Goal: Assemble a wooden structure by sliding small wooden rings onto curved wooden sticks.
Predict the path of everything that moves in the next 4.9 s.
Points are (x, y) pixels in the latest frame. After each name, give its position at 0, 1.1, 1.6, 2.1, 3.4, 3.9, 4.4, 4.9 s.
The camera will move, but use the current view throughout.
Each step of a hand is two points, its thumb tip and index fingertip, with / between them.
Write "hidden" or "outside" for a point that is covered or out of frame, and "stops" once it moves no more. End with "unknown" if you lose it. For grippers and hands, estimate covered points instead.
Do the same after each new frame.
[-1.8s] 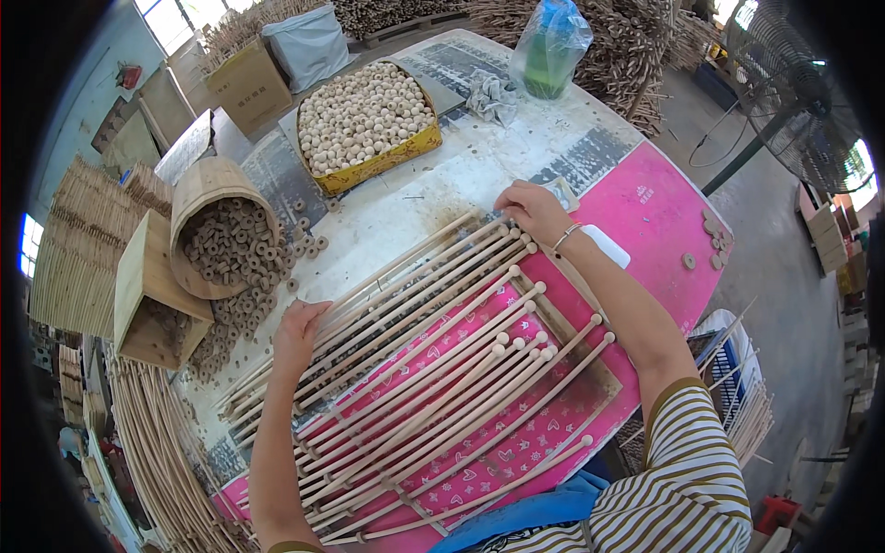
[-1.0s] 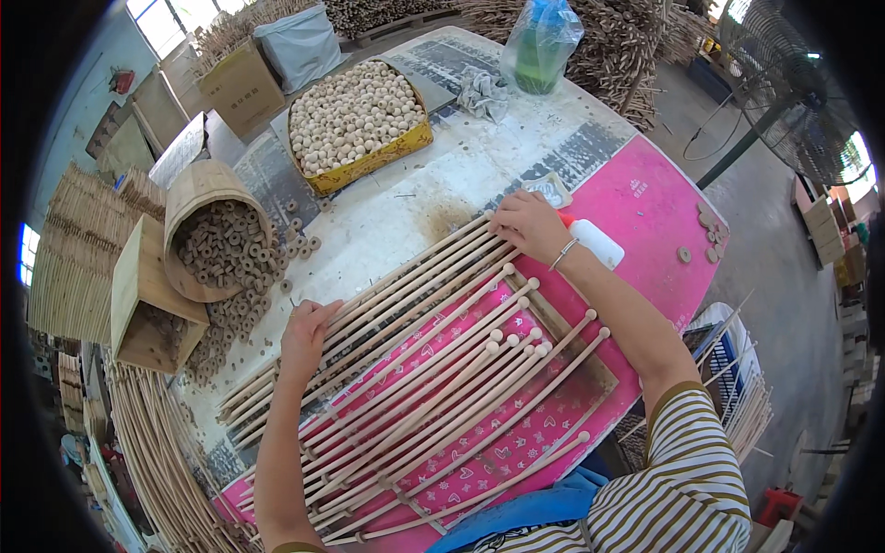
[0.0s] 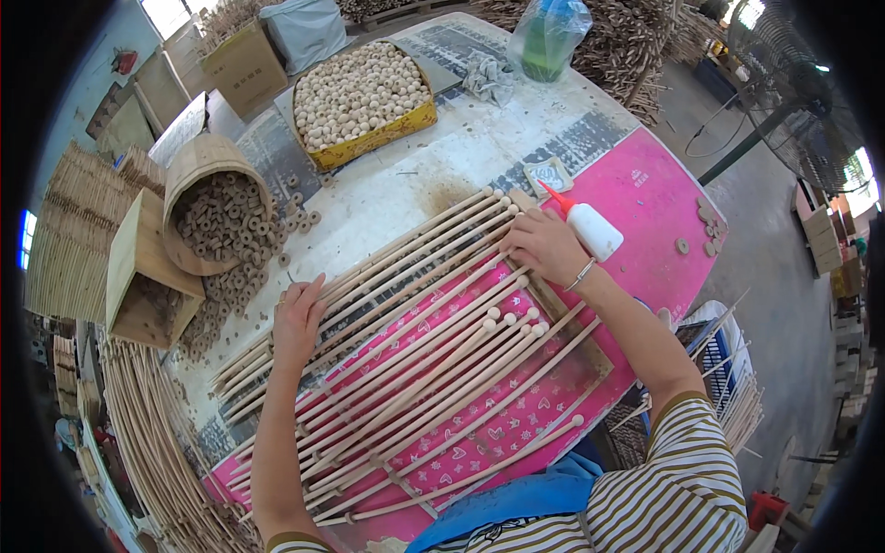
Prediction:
ball-tipped wooden stick with ring: (393, 411) (393, 411) (384, 408) (400, 387) (441, 364) stops
ball-tipped wooden stick with ring: (401, 353) (390, 338) stops
left hand: (322, 307)/(323, 281) (359, 397)/(351, 373) (372, 408)/(380, 378) (395, 388)/(410, 357) (441, 359)/(451, 341) (460, 365)/(473, 337) (458, 362)/(475, 332) (404, 432)/(402, 404)
right hand: (517, 252)/(513, 248) (541, 258)/(544, 253) (525, 351)/(520, 341) (529, 362)/(524, 349) (528, 364)/(523, 349) (527, 363)/(522, 349) (528, 366)/(522, 353) (565, 348)/(562, 335)

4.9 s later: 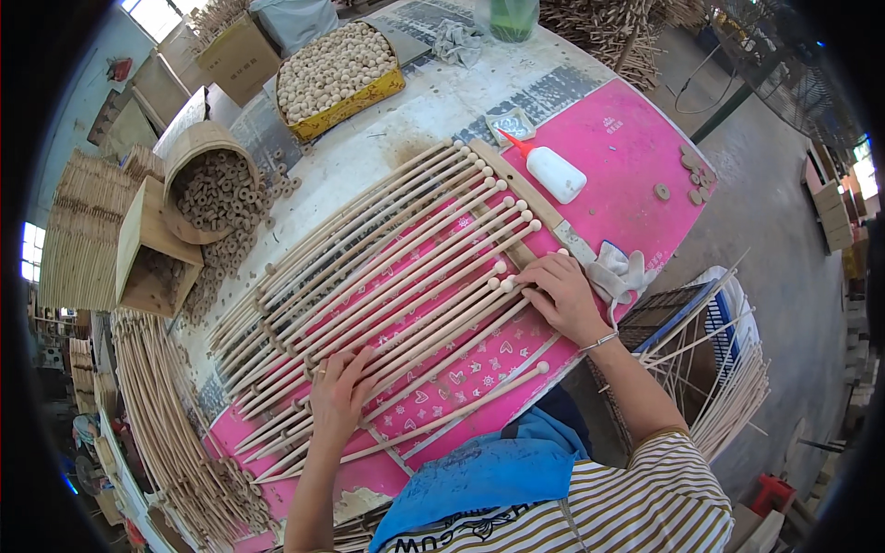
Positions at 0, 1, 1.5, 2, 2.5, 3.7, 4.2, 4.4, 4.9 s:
ball-tipped wooden stick with ring: (425, 358) (425, 358) (425, 358) (425, 358) (425, 358) (425, 358) (439, 369) (428, 370) (428, 370)
ball-tipped wooden stick with ring: (401, 361) (405, 375) (415, 367) (420, 372) (419, 370) (424, 360) stops
left hand: (372, 378)/(368, 349) (400, 374)/(393, 340) (420, 341)/(421, 310) (416, 363)/(416, 337) (405, 389)/(407, 364) (412, 375)/(417, 352) (378, 416)/(384, 398) (343, 415)/(343, 397) (403, 449)/(402, 431)
right hand: (529, 293)/(525, 278) (526, 300)/(522, 271) (544, 275)/(540, 256) (544, 265)/(542, 255) (539, 286)/(537, 275) (589, 260)/(592, 253) (556, 285)/(557, 278) (579, 292)/(579, 281) (560, 293)/(562, 285)

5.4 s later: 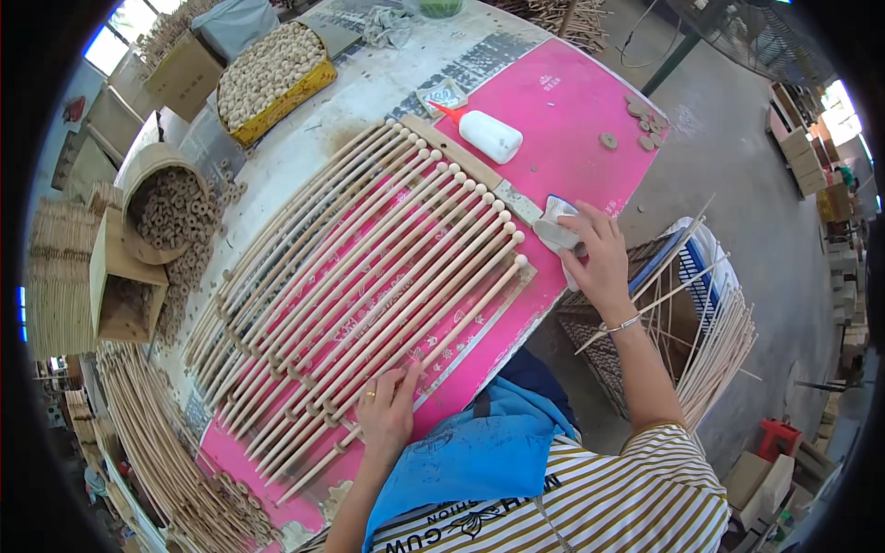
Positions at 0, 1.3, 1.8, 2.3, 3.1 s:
white glue bottle with red nozzle: (487, 135) (487, 135) (487, 135) (490, 136) (449, 135)
left hand: (405, 389)/(415, 364) (276, 225)/(279, 212) (283, 222)/(284, 206) (296, 227)/(286, 206) (279, 254)/(267, 232)
right hand: (566, 251)/(568, 219) (496, 297)/(492, 240) (501, 272)/(491, 222) (490, 158)/(509, 121) (458, 147)/(462, 118)

